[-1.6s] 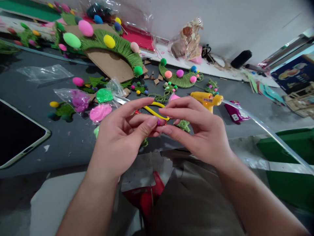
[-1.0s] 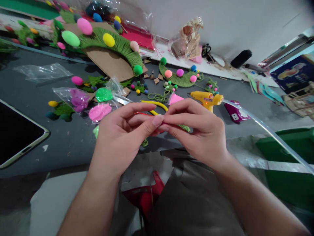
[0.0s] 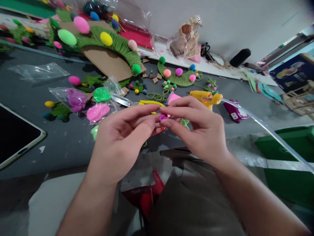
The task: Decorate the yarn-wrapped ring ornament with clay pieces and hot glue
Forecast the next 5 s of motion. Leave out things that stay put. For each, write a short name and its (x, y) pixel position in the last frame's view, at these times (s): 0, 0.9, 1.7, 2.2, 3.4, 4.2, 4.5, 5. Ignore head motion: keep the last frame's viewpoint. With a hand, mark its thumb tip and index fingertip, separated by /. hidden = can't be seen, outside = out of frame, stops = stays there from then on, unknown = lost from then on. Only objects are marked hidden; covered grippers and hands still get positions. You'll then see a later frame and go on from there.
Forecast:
small purple clay piece: (163, 118) hidden hidden (164, 118) (162, 122) hidden hidden (132, 138)
yellow hot glue gun: (207, 98) (207, 98) (207, 98) (207, 98) (207, 98) (207, 98) (210, 101) (187, 135)
left hand: (162, 116)/(161, 107) (149, 111)/(148, 102) (149, 112)/(147, 104) (147, 111)/(146, 104) (155, 116)/(156, 108) (149, 112)/(143, 110) (140, 109)/(140, 115) (136, 141)/(139, 137)
right hand: (163, 121)/(157, 114) (171, 115)/(161, 110) (168, 119)/(159, 113) (167, 119)/(160, 117) (159, 129)/(159, 121) (204, 118)/(226, 130) (199, 112)/(208, 115) (187, 133)/(185, 131)

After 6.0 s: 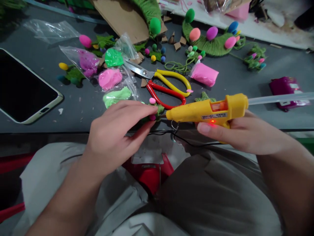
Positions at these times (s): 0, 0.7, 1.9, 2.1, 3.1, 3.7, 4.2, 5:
yellow hot glue gun: (212, 112) (211, 117) (227, 117) (229, 117) (240, 113) (267, 72) (257, 66) (275, 49)
left hand: (152, 121)/(162, 114) (150, 122)/(156, 113) (156, 119)/(166, 115) (155, 118)/(164, 113) (156, 123)/(166, 121) (140, 149)/(151, 145) (115, 123)/(128, 117) (118, 98)/(121, 85)
right hand: (196, 130)/(210, 140) (193, 132)/(190, 131) (200, 127)/(188, 118) (201, 127)/(188, 116) (211, 125)/(199, 115) (242, 82)/(245, 90) (235, 85)/(246, 82) (200, 79)/(201, 65)

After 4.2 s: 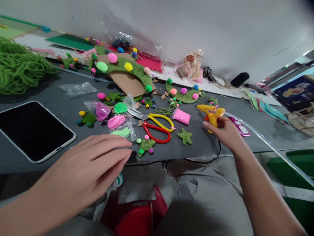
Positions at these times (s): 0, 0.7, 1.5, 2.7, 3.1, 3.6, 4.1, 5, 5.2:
bright pink clay packet: (182, 117) (180, 116) (168, 126) (158, 135) (160, 136) (163, 132) (166, 128) (165, 131) (165, 131)
left hand: (121, 158)/(132, 153) (124, 138)/(125, 127) (150, 136)/(149, 120) (160, 138)/(164, 131) (162, 140)/(168, 130) (163, 138)/(168, 122) (172, 138)/(166, 146) (165, 142)/(166, 142) (165, 143)/(166, 143)
right hand: (203, 123)/(210, 120) (179, 120)/(180, 110) (169, 137)/(167, 119) (167, 136)/(167, 140) (167, 140)/(171, 142) (166, 141)/(173, 142) (167, 143)/(173, 147) (161, 148)/(169, 148) (161, 147)/(169, 148)

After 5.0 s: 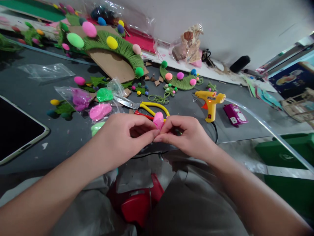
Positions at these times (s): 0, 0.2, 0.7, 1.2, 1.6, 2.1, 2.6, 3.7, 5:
left hand: (158, 133)/(160, 133) (159, 134)/(160, 134) (160, 133)/(160, 135) (160, 134)/(160, 136) (159, 134)/(161, 135) (159, 134)/(160, 139) (157, 134)/(157, 138) (158, 133)/(165, 120) (161, 125)/(155, 135)
right hand: (154, 140)/(163, 139) (153, 139)/(164, 140) (153, 141)/(164, 140) (153, 139)/(163, 141) (153, 140)/(163, 140) (153, 141)/(163, 141) (154, 138)/(161, 141) (165, 136)/(166, 140) (163, 130)/(163, 135)

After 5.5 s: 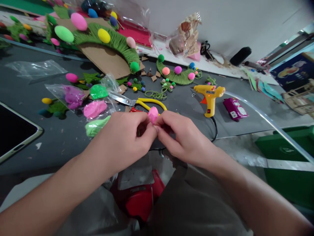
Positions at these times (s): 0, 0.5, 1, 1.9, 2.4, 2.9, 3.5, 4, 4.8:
bright pink clay packet: (154, 116) (156, 119) (157, 119) (159, 122) (155, 122) (156, 128) (156, 128) (157, 132) (157, 131)
left hand: (154, 126)/(148, 136) (157, 122)/(151, 135) (154, 128)/(144, 141) (159, 130)/(163, 112) (167, 131)/(161, 121) (168, 136)/(162, 130) (168, 137)/(164, 127) (161, 138)/(167, 124) (157, 136)/(164, 127)
right hand: (156, 130)/(160, 135) (159, 127)/(165, 133) (164, 118)/(174, 127) (175, 120)/(173, 121) (174, 133)/(179, 123) (176, 136)/(180, 133) (176, 138)/(181, 133) (183, 126)/(180, 127) (176, 130)/(167, 130)

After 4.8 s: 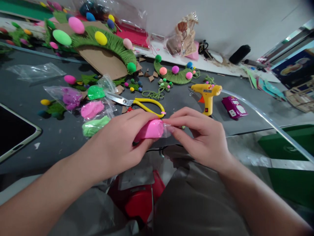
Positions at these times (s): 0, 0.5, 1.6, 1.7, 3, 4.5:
bright pink clay packet: (152, 130) (154, 133) (156, 131) (157, 131) (153, 125) (149, 113)
left hand: (152, 135)/(159, 126) (154, 137)/(162, 125) (155, 134)/(162, 127) (156, 134)/(162, 128) (152, 129)/(157, 123) (151, 118)/(152, 102)
right hand: (170, 128)/(161, 129) (174, 122)/(167, 122) (161, 135)/(160, 128) (160, 133)/(161, 130) (177, 112)/(174, 112) (182, 110)/(176, 117)

